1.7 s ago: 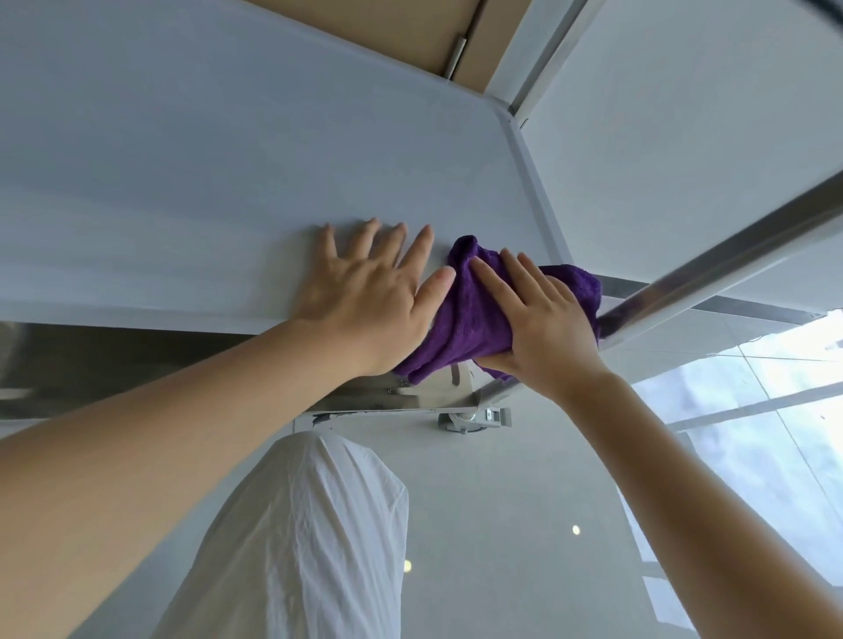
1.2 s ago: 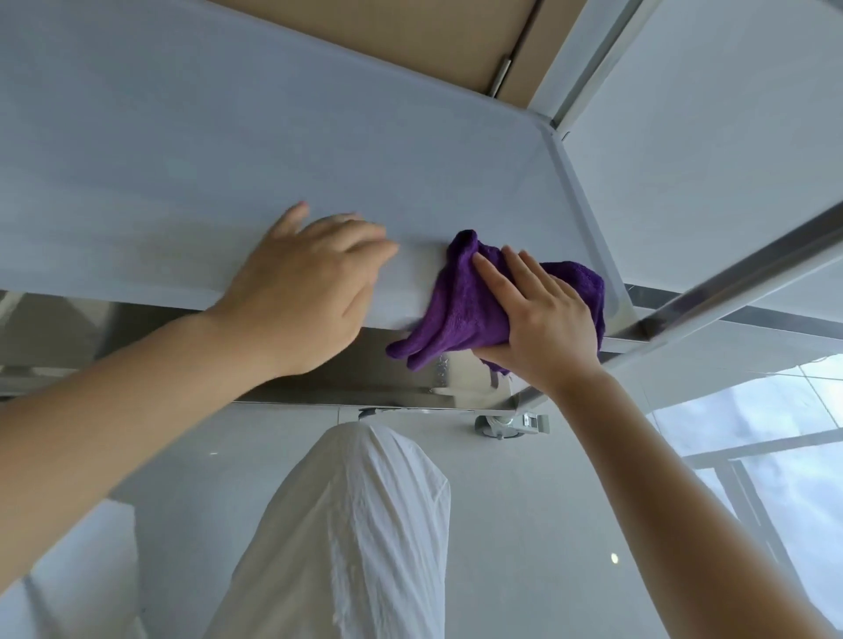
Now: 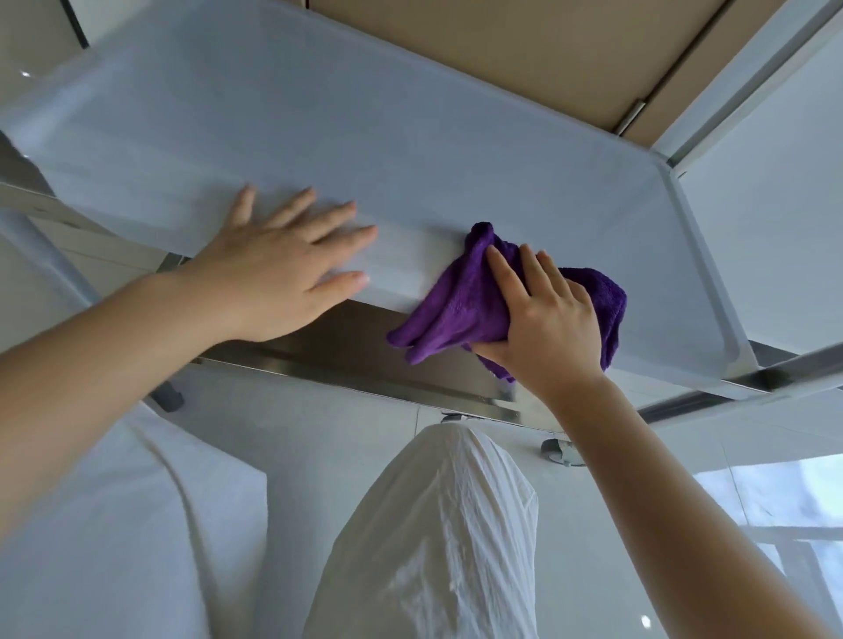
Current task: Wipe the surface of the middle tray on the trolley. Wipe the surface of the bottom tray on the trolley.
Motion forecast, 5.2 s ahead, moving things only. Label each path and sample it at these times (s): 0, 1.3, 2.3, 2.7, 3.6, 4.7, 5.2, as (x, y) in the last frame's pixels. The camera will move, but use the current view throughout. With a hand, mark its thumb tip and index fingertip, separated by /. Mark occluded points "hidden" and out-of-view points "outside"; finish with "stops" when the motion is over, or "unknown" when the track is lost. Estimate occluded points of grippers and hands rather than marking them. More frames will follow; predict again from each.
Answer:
purple cleaning cloth: (507, 300) (344, 256) (189, 213) (56, 184) outside (14, 59) (9, 113)
left hand: (378, 265)/(380, 213) (176, 274)/(138, 152) outside outside outside outside (77, 194)/(10, 130)
right hand: (465, 340)/(499, 257) (280, 295)/(333, 203) (126, 254)/(184, 159) outside outside (7, 35)/outside outside

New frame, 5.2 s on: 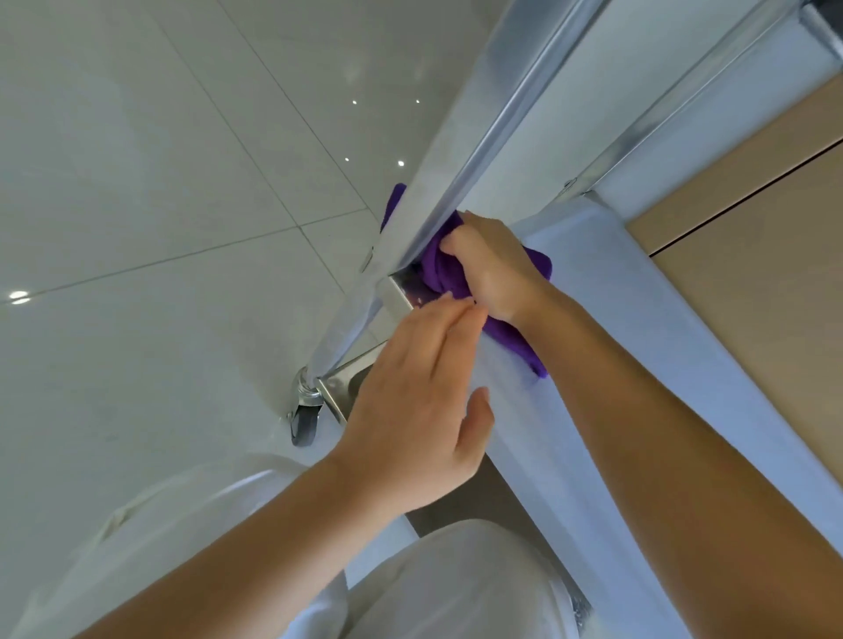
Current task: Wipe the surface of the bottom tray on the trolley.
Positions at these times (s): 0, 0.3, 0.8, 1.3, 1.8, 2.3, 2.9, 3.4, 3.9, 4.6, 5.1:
purple cleaning cloth: (461, 270) (490, 256) (525, 227) (563, 211) (554, 225) (518, 262) (516, 396) (331, 409) (288, 485) (377, 424) (366, 405)
left hand: (478, 376)/(468, 300) (480, 321)/(483, 281) (507, 318)/(463, 274) (503, 316)/(465, 276) (501, 323)/(470, 252) (530, 299)/(490, 230) (492, 371)/(501, 299) (343, 407)/(353, 340) (307, 453)/(341, 435) (342, 417)/(342, 380) (325, 441)/(331, 394)
right hand: (441, 239)/(462, 254) (442, 200)/(456, 252) (511, 184)/(537, 220) (546, 173)/(551, 203) (545, 192)/(543, 211) (481, 248)/(484, 243) (448, 377)/(492, 354) (348, 395)/(370, 345) (309, 505)/(320, 457) (404, 380)/(435, 341) (329, 413)/(348, 363)

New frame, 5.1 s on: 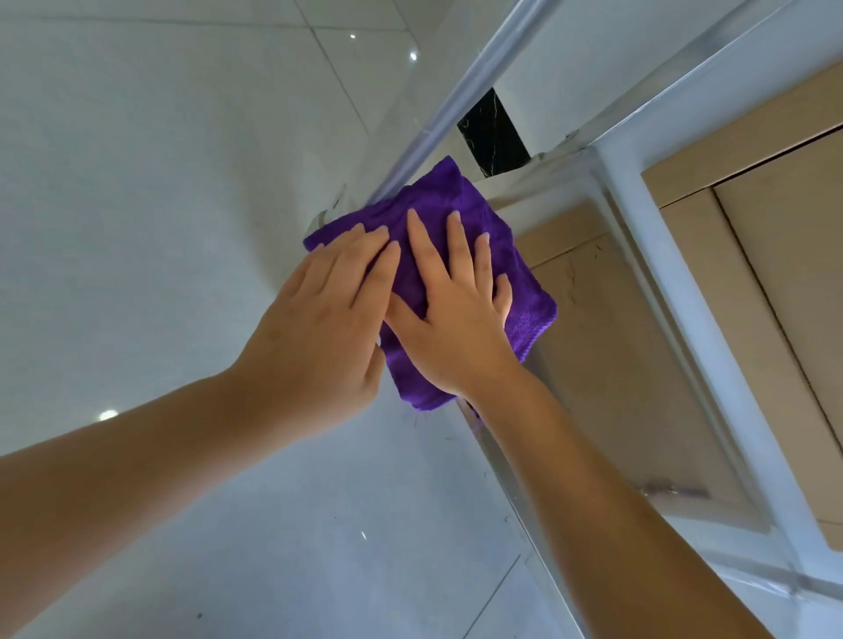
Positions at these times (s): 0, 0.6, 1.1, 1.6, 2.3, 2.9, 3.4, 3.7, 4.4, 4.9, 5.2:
purple cleaning cloth: (435, 277) (513, 233) (549, 209) (563, 207) (549, 206) (501, 234) (481, 285) (487, 336) (532, 364) (571, 316) (599, 299)
left hand: (371, 324)/(379, 251) (450, 291)/(422, 234) (460, 298)/(430, 235) (459, 306)/(441, 247) (459, 301)/(442, 232) (472, 347)/(459, 218) (492, 354)/(482, 208) (508, 337)/(502, 225) (507, 367)/(496, 282) (538, 382)/(520, 300) (536, 385)/(510, 309)
right hand: (374, 282)/(408, 205) (480, 200)/(505, 162) (532, 167)/(556, 150) (560, 142)/(575, 155) (524, 156)/(520, 178) (464, 175)/(474, 209) (425, 242)/(431, 189) (418, 308)/(455, 243) (485, 368)/(486, 299) (538, 306)/(541, 250) (574, 274)/(582, 233)

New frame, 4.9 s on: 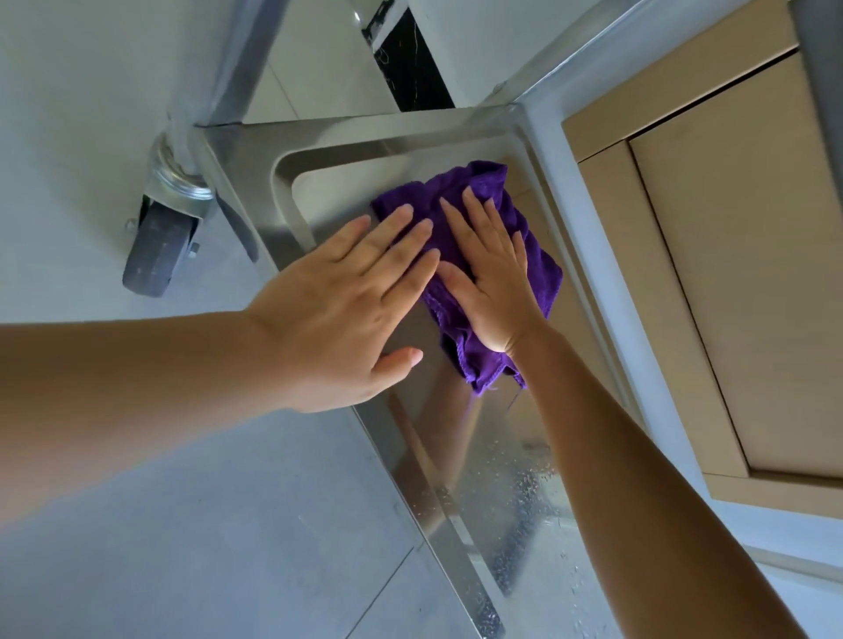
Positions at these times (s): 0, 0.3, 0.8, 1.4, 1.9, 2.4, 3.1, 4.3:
purple cleaning cloth: (474, 267) (510, 255) (535, 256) (544, 271) (525, 299) (467, 327) (414, 358) (484, 545)
left hand: (423, 336)/(412, 242) (423, 340)/(403, 254) (421, 341)/(396, 257) (419, 345)/(397, 264) (444, 353)/(452, 237) (445, 360)/(449, 272) (412, 421)/(423, 315) (446, 462)/(434, 382)
right hand: (436, 254)/(445, 192) (484, 225)/(496, 182) (526, 213)/(550, 202) (527, 239)/(558, 223) (531, 254)/(563, 276) (467, 269)/(515, 290) (368, 337)/(424, 284) (461, 566)/(490, 481)

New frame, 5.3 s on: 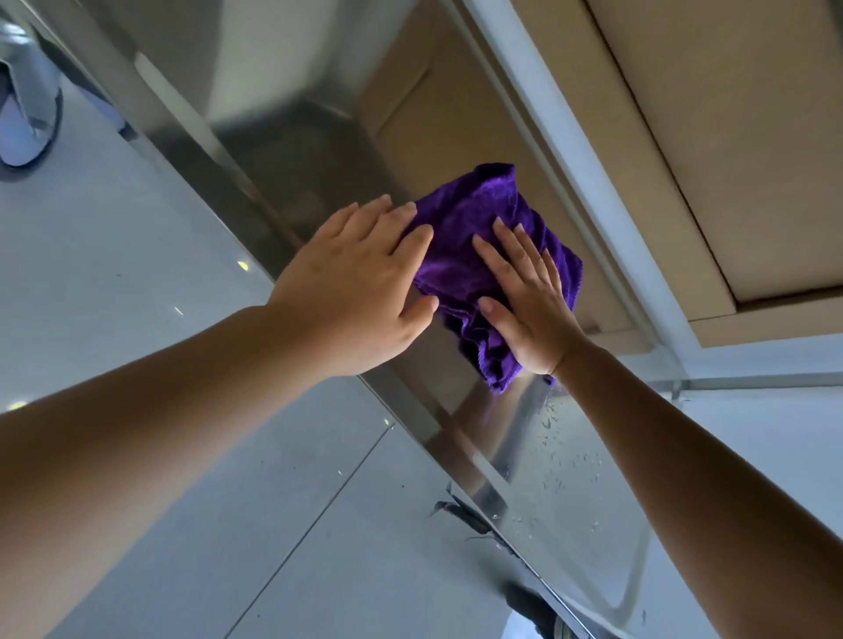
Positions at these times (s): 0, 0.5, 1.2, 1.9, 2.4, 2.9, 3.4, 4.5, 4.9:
purple cleaning cloth: (490, 270) (538, 228) (561, 230) (551, 291) (489, 372) (499, 449) (519, 473) (562, 419) (590, 365)
left hand: (431, 289)/(407, 230) (418, 302)/(400, 242) (422, 298)/(398, 254) (424, 299)/(404, 232) (419, 298)/(399, 235) (412, 304)/(395, 251) (419, 309)/(433, 262) (515, 433)/(493, 357) (555, 435)/(552, 355)
right hand: (472, 291)/(477, 230) (520, 217)/(537, 184) (536, 201)/(564, 177) (543, 241)/(575, 251) (449, 337)/(497, 300) (448, 490)/(470, 393) (497, 505)/(503, 423) (535, 431)/(551, 369) (571, 358)/(584, 314)

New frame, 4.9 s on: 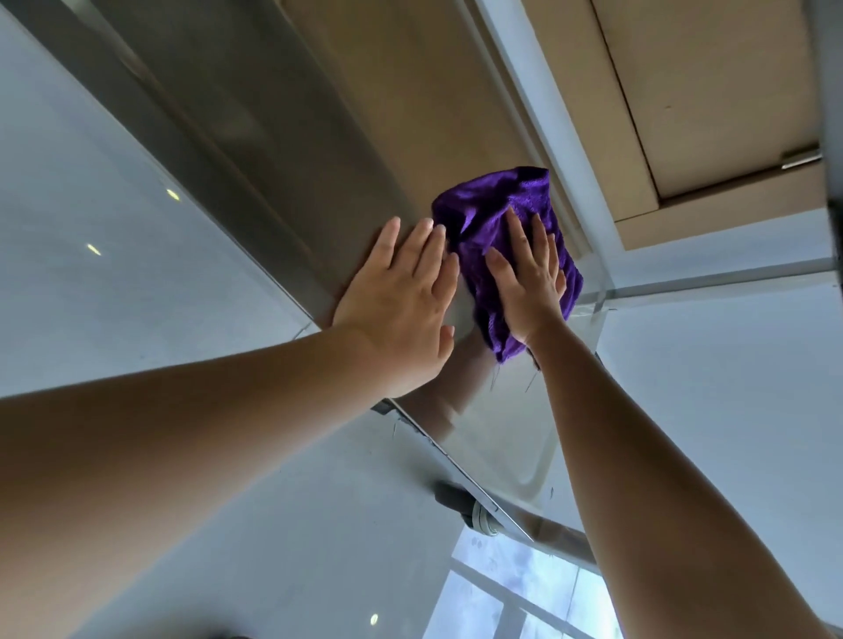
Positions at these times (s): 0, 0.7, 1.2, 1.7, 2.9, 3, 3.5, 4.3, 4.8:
purple cleaning cloth: (510, 256) (554, 249) (564, 257) (539, 298) (479, 468) (479, 477) (519, 454) (530, 419) (551, 364)
left hand: (463, 312)/(464, 230) (459, 317)/(454, 243) (459, 317)/(452, 246) (455, 317)/(451, 243) (490, 365)/(487, 301) (519, 415)/(516, 356) (519, 419)/(489, 349) (558, 431)/(534, 344) (544, 421)/(542, 347)
right hand: (489, 244)/(509, 205) (560, 187)/(577, 208) (550, 221)/(570, 223) (534, 262)/(561, 275) (469, 433)/(514, 409) (469, 435)/(516, 409) (542, 427)/(575, 420) (557, 384)/(585, 367) (592, 352)/(594, 344)

